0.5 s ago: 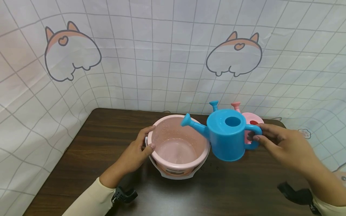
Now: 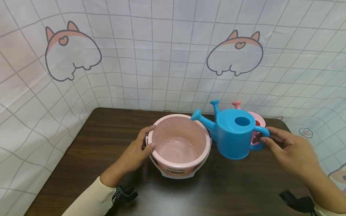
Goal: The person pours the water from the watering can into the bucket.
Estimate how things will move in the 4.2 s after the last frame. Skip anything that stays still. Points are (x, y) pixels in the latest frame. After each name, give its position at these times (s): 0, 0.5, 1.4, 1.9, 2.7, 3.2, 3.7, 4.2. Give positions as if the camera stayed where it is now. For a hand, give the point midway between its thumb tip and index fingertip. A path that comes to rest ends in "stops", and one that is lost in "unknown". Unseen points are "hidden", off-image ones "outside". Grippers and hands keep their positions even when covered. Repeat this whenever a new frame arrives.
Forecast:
large blue watering can: (234, 134) (247, 131) (270, 121) (281, 118) (289, 117) (292, 118) (288, 121) (282, 125)
right hand: (257, 133) (271, 132) (296, 126) (301, 123) (307, 123) (308, 125) (304, 129) (297, 133)

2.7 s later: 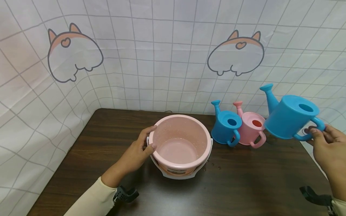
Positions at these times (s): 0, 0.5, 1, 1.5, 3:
large blue watering can: (290, 117) (294, 118) (290, 121) (284, 125) (279, 133)
right hand: (309, 123) (311, 125) (306, 129) (299, 133) (289, 141)

